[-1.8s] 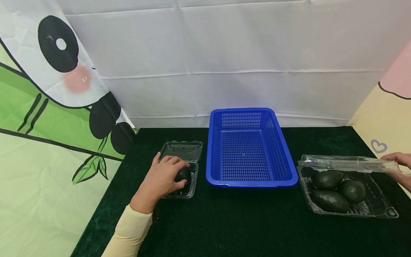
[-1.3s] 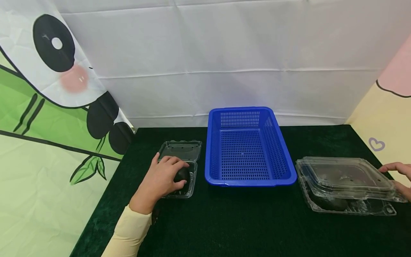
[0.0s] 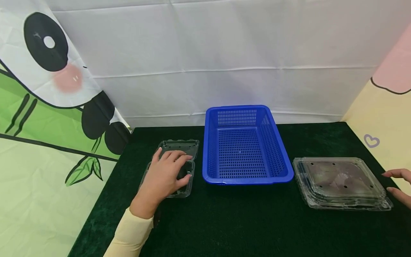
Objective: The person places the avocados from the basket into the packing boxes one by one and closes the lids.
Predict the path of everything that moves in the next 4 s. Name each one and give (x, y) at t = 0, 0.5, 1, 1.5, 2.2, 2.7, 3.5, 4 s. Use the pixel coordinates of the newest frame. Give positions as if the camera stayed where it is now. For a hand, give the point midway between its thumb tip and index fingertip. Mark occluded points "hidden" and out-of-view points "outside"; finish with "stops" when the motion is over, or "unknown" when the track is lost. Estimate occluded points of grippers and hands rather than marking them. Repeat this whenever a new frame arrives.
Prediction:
left hand: (186, 166) (212, 167) (249, 181) (269, 189) (298, 199) (306, 201) stops
right hand: (379, 179) (384, 180) (385, 182) (382, 187) (377, 192) (377, 196) (380, 198) (379, 202)

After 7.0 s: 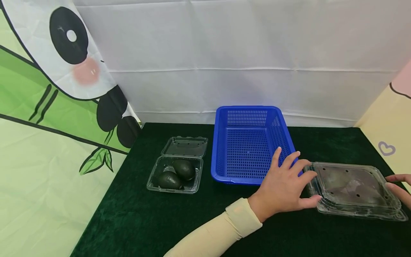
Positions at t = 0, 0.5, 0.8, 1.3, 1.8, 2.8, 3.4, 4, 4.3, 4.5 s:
left hand: (310, 185) (294, 167) (282, 160) (258, 149) (227, 143) (179, 139) unknown

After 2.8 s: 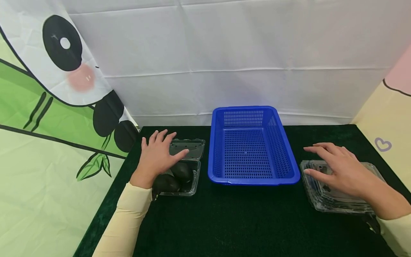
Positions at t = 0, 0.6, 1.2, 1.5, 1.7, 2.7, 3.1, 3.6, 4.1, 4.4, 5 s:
right hand: (299, 160) (297, 164) (298, 166) (299, 166) (300, 166) (300, 167) (300, 166) (299, 166) (298, 167) stops

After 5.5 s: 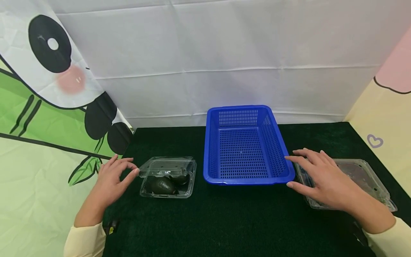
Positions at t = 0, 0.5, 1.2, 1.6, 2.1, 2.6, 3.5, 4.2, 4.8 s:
left hand: (133, 171) (133, 177) (134, 181) (133, 184) (135, 187) (135, 188) (135, 188) (138, 191) (138, 192)
right hand: (280, 170) (260, 172) (232, 179) (219, 183) (202, 187) (193, 193) (183, 200) (183, 198) (181, 195)

